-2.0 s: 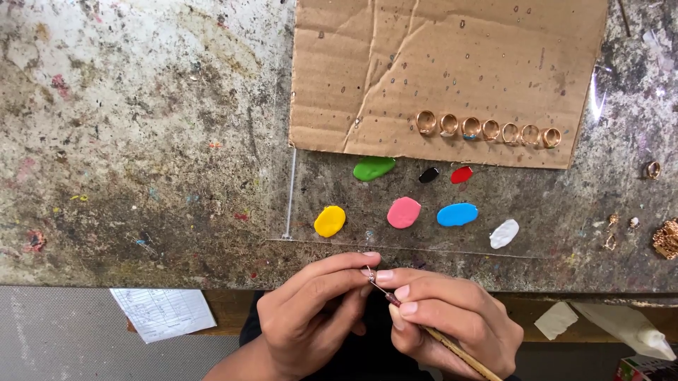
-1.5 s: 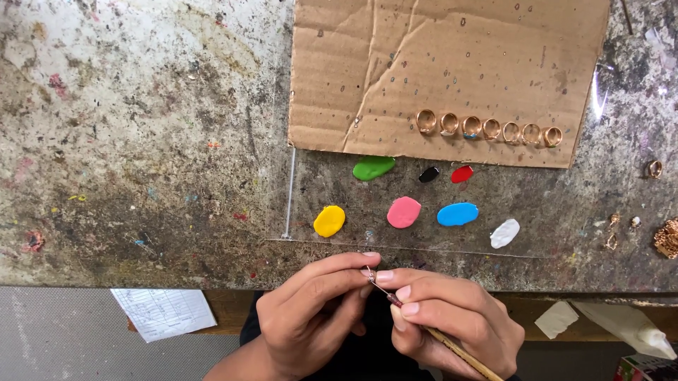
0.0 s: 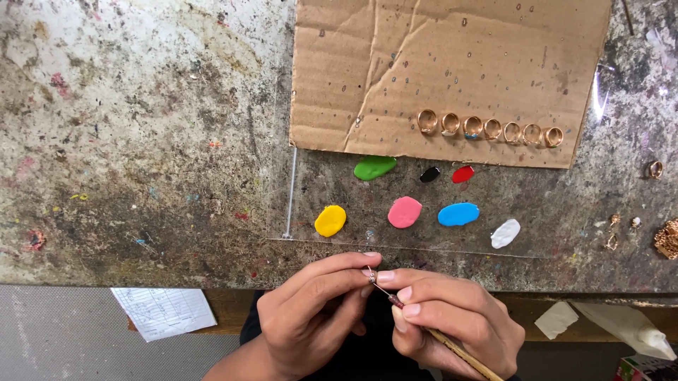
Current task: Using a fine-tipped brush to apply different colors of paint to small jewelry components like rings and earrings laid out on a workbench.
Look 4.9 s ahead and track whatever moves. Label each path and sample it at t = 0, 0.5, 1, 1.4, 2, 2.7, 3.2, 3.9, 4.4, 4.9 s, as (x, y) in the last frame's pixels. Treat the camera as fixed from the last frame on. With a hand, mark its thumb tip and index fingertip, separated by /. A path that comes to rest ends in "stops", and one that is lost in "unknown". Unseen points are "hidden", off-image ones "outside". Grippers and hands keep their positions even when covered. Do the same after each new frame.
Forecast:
fine-tipped brush with wooden handle: (438, 336) (438, 336) (439, 335) (439, 335) (439, 335) (454, 339) (445, 339) (442, 337) stops

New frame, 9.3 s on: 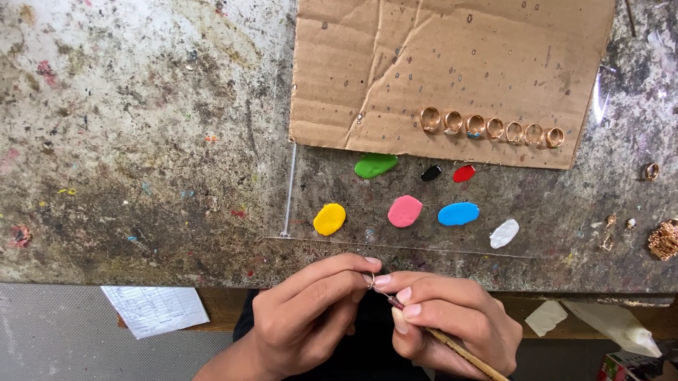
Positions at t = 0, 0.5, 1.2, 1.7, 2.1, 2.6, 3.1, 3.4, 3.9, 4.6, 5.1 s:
fine-tipped brush with wooden handle: (441, 337) (445, 337) (463, 372) (469, 365) (457, 355) (451, 351) (452, 349) stops
gold ring: (370, 280) (372, 291) (374, 299) (375, 296) (375, 289) stops
left hand: (355, 289)/(370, 282) (355, 304)/(369, 295) (359, 309)/(368, 304) (360, 304)/(372, 298) (361, 299)/(374, 289) (357, 296)/(374, 288) stops
right hand: (396, 318)/(410, 311) (407, 298)/(397, 291) (421, 321)/(409, 299) (407, 324)/(413, 322) (397, 317)/(405, 312) stops

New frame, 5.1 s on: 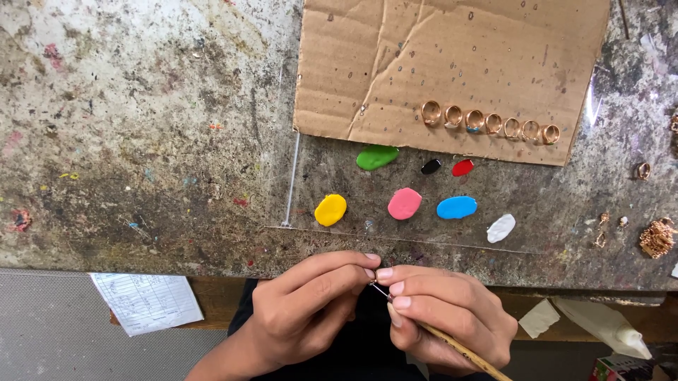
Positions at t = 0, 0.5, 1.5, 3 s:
fine-tipped brush with wooden handle: (443, 336) (444, 337) (457, 355) (507, 371)
gold ring: (373, 277) (373, 278) (383, 299) (424, 115)
left hand: (354, 286)/(371, 276) (353, 286)/(372, 277) (371, 311)/(377, 307) (446, 101)/(428, 98)
right hand: (393, 307)/(398, 300) (393, 307)/(400, 301) (418, 306)/(409, 303) (486, 324)/(490, 329)

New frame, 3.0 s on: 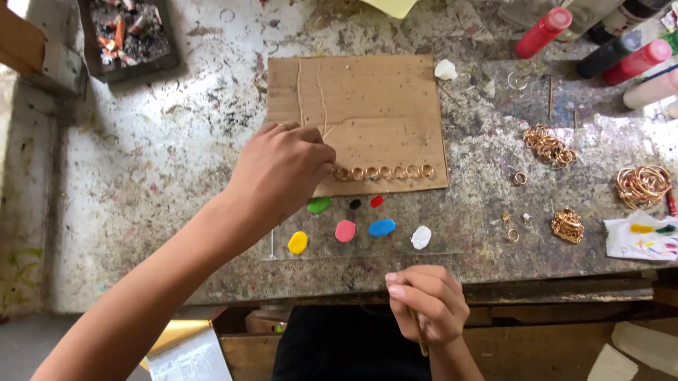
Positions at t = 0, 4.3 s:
fine-tipped brush with wooden handle: (415, 317) (529, 253)
left hand: (336, 163)/(331, 164) (294, 332)/(310, 330)
right hand: (396, 288)/(395, 289) (499, 233)/(490, 241)

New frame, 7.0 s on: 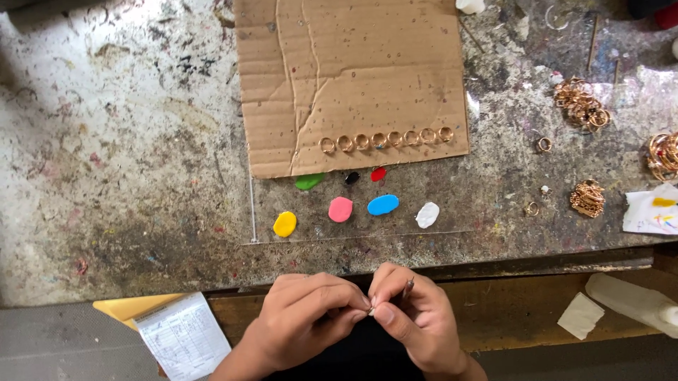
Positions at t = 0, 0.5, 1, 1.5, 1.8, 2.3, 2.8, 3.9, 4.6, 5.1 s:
fine-tipped brush with wooden handle: (408, 288) (394, 299) (403, 310) (409, 307) (407, 299) (406, 295) (442, 301) (468, 269) (464, 276) (386, 303)
small gold earring with white head: (371, 312) (352, 330) (355, 316) (363, 315) (364, 315) (359, 302) (342, 306) (332, 285) (330, 283) (322, 276)
left hand: (365, 311)/(361, 305) (341, 327)/(352, 318) (342, 312)/(351, 303) (340, 310)/(361, 305) (347, 311)/(358, 306) (346, 300)/(354, 297) (330, 301)/(339, 301) (321, 282)/(323, 282) (319, 282)/(320, 282) (305, 277)/(314, 275)
right hand: (380, 309)/(378, 310) (370, 316)/(364, 312) (369, 315)/(369, 307) (368, 310)/(365, 313) (369, 309)/(367, 311) (374, 305)/(372, 287) (456, 286)/(448, 280) (446, 247)/(458, 256) (445, 264)/(460, 269) (351, 290)/(359, 293)

